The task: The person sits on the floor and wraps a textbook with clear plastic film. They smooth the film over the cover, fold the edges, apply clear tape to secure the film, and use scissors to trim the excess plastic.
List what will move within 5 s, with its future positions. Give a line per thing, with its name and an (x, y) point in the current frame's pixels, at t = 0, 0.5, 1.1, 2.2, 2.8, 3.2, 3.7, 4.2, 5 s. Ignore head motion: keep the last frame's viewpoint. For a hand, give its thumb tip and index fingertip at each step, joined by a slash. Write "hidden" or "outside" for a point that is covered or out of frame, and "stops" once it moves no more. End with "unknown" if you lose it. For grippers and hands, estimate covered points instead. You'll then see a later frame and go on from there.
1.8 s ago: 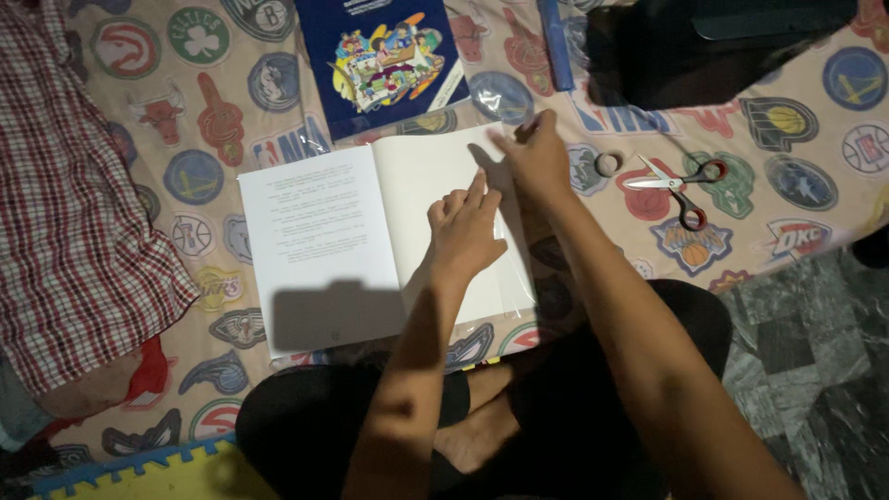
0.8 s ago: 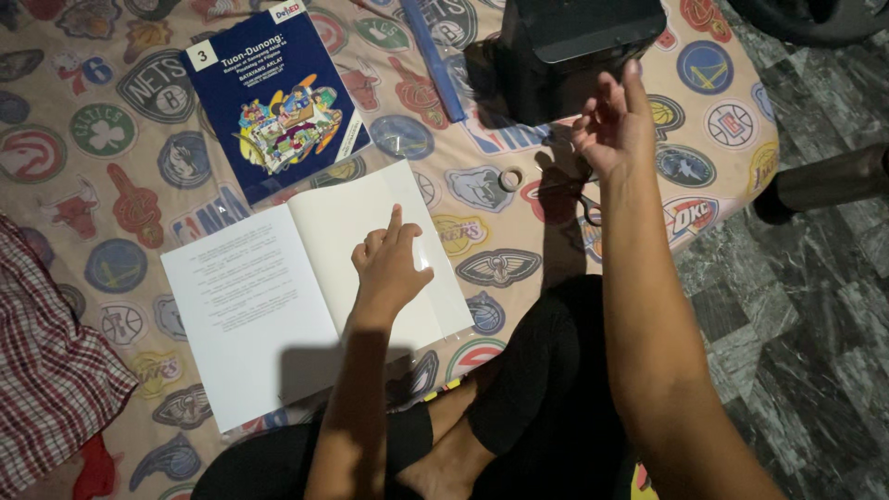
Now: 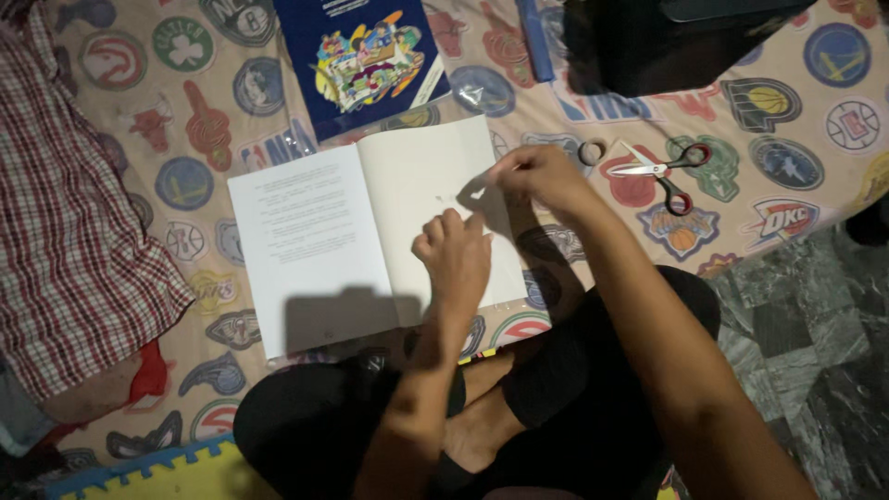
small piece of clear tape: (479, 190) (478, 209) (483, 213) hidden hidden hidden hidden hidden hidden
small piece of clear tape: hidden hidden hidden hidden hidden hidden (493, 149) (489, 261) (487, 285)
left hand: (489, 239)/(477, 222) (479, 241)/(483, 231) (479, 250)/(480, 229) (490, 256)/(485, 228) (493, 257)/(487, 228) (493, 254)/(486, 225) (486, 264)/(492, 252) (519, 316)/(500, 281) (533, 329)/(503, 297)
right hand: (504, 182)/(496, 179) (486, 204)/(496, 201) (484, 209)/(513, 185) (623, 34)/(639, 16) outside outside (503, 159)/(497, 158) (505, 257)/(502, 258) (488, 285)/(497, 276)

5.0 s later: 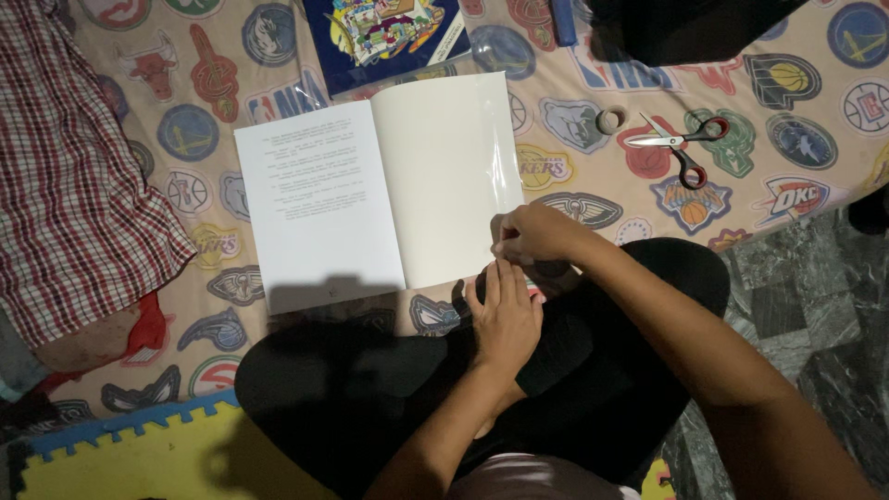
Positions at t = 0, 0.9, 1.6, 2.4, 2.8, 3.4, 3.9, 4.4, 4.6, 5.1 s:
light blue English textbook in clear plastic film: (386, 192) (389, 184) (385, 189) (445, 173) (446, 176) (447, 175) (450, 186) (454, 194) stops
left hand: (541, 298)/(513, 264) (483, 273)/(467, 239) (278, 245)/(269, 238) (521, 211)/(496, 152) (472, 209)/(463, 168) (424, 148)/(400, 105) (393, 144)/(396, 138) (398, 138)/(399, 119) (408, 114)/(411, 105) (417, 111)/(422, 105)
right hand: (499, 251)/(508, 243) (515, 236)/(538, 225) (502, 202)/(492, 197) (510, 194)/(487, 162) (508, 188)/(497, 176) (478, 146)/(493, 99) (496, 86)/(495, 90) (545, 78)/(540, 85) (561, 83)/(549, 98) (563, 91)/(549, 97)

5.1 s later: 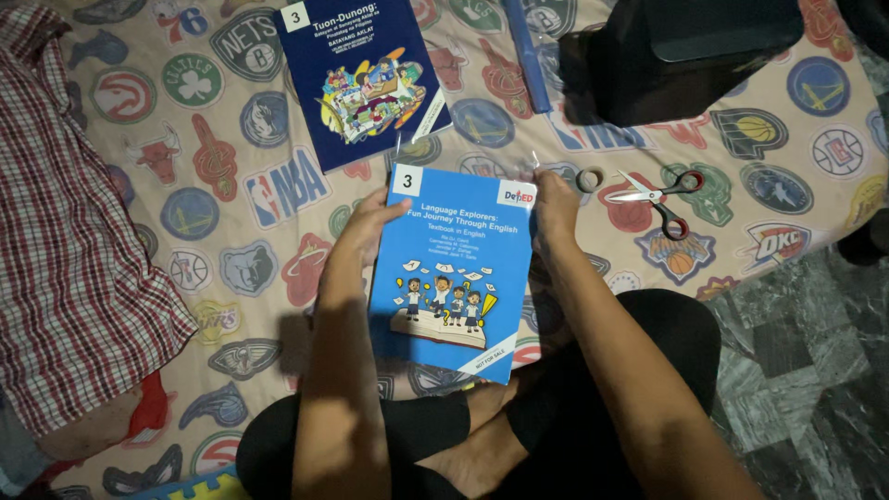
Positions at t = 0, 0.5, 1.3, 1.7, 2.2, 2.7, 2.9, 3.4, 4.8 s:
scissors with red and black handles: (656, 196) (656, 196) (656, 196) (656, 196) (662, 203) (648, 226) (596, 188) (549, 148) (555, 202)
left hand: (406, 198)/(410, 190) (399, 182)/(403, 184) (399, 186)/(404, 189) (434, 208)/(401, 178) (552, 212)/(526, 185) (545, 207)/(517, 174) (545, 204)/(519, 171) (590, 247)/(591, 237) (527, 210)/(537, 199)
right hand: (541, 171)/(529, 176) (530, 179)/(532, 165) (535, 166)/(542, 161) (603, 148)/(601, 141) (695, 230)/(683, 192) (662, 238)/(656, 209) (585, 210)/(594, 191) (530, 178)/(542, 156) (553, 227)/(550, 213)

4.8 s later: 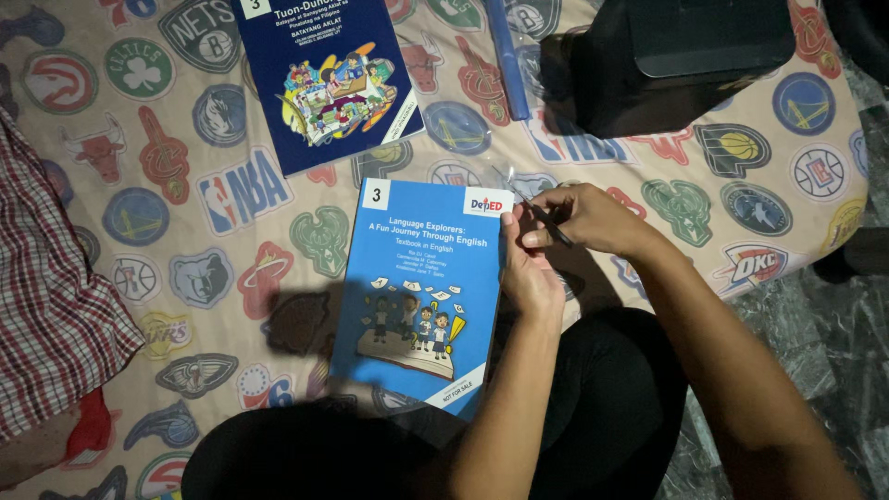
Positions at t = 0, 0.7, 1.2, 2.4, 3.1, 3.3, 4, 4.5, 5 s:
scissors with red and black handles: (532, 211) (530, 199) (530, 199) (525, 152) (537, 143) (545, 151) (552, 182) (564, 193) (573, 260)
left hand: (502, 221)/(513, 209) (507, 222)/(510, 211) (505, 225)/(509, 213) (477, 234)/(483, 217) (475, 231)/(498, 210) (476, 226)/(494, 209) (480, 248)/(500, 232) (486, 255)/(507, 240) (494, 254)/(518, 246)
right hand: (527, 243)/(525, 226) (519, 233)/(546, 229) (513, 226)/(534, 225) (507, 175)/(517, 166) (514, 169)/(518, 163) (525, 162)/(534, 157) (513, 206)/(525, 191) (522, 215)/(541, 197) (545, 286)/(555, 270)

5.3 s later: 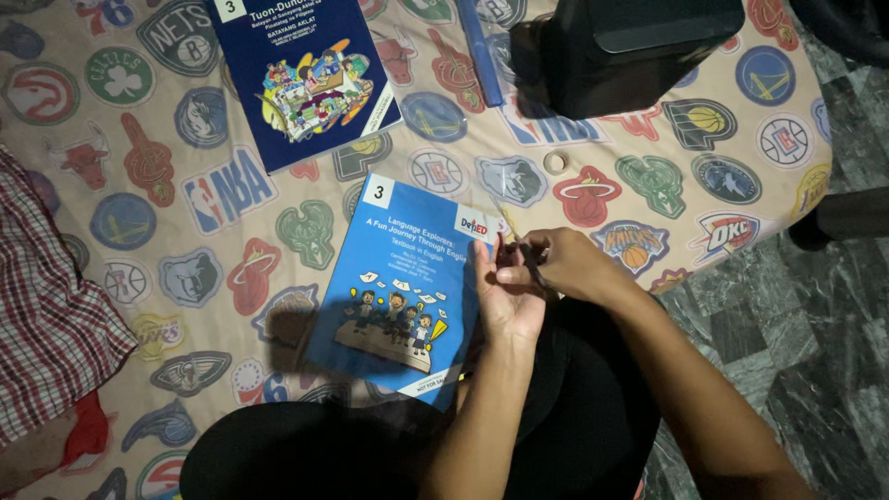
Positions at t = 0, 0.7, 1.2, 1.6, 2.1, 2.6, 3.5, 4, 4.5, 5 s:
light blue English textbook in clear plastic film: (406, 289) (403, 290) (403, 292) (405, 293) (406, 295) (405, 282) (395, 287) (388, 293) (399, 285) (398, 279)
scissors with red and black handles: (524, 250) (506, 242) (509, 236) (510, 228) (522, 201) (536, 196) (546, 180) (597, 224) (583, 250) (585, 233)
left hand: (473, 243)/(497, 234) (476, 252)/(502, 238) (485, 261)/(499, 244) (487, 260)/(500, 246) (495, 265)/(501, 254) (495, 276)/(498, 264) (466, 344)/(462, 327) (454, 355)/(448, 333) (466, 345)/(461, 327) (484, 321)/(492, 320)
right hand: (506, 279)/(521, 260) (483, 267)/(510, 258) (482, 254)/(512, 246) (481, 243)/(512, 250) (494, 216)/(522, 229) (512, 226)/(519, 208) (518, 202)/(531, 189) (563, 259)/(578, 235) (561, 283)/(573, 266) (597, 254)/(575, 218)

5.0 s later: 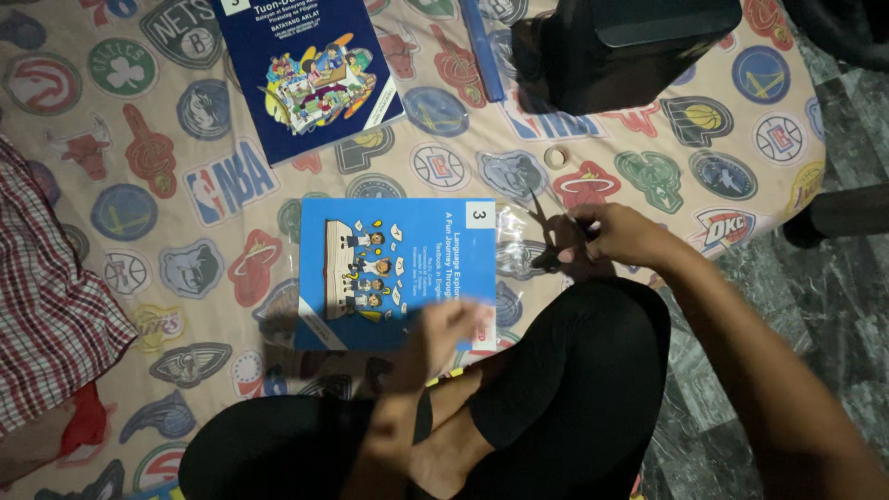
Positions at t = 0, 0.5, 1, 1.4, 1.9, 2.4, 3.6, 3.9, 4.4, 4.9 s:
scissors with red and black handles: (578, 233) (569, 243) (552, 250) (541, 249) (520, 243) (520, 237) (509, 237) (507, 235) (514, 233) (556, 197)
left hand: (482, 317)/(489, 316) (493, 220)/(481, 198) (492, 222)/(489, 206) (490, 222)/(487, 205) (486, 223)/(483, 203) (485, 222)/(483, 206) (486, 222)/(481, 210) (488, 224)/(479, 213) (488, 223)/(482, 210) (488, 217)/(485, 208)
right hand: (590, 253)/(568, 219) (564, 277)/(565, 247) (545, 292)/(548, 247) (532, 286)/(542, 247) (505, 286)/(526, 251) (498, 285)/(520, 244) (490, 276)/(508, 234) (485, 273)/(510, 236) (488, 267)/(516, 235) (547, 230)/(554, 205)

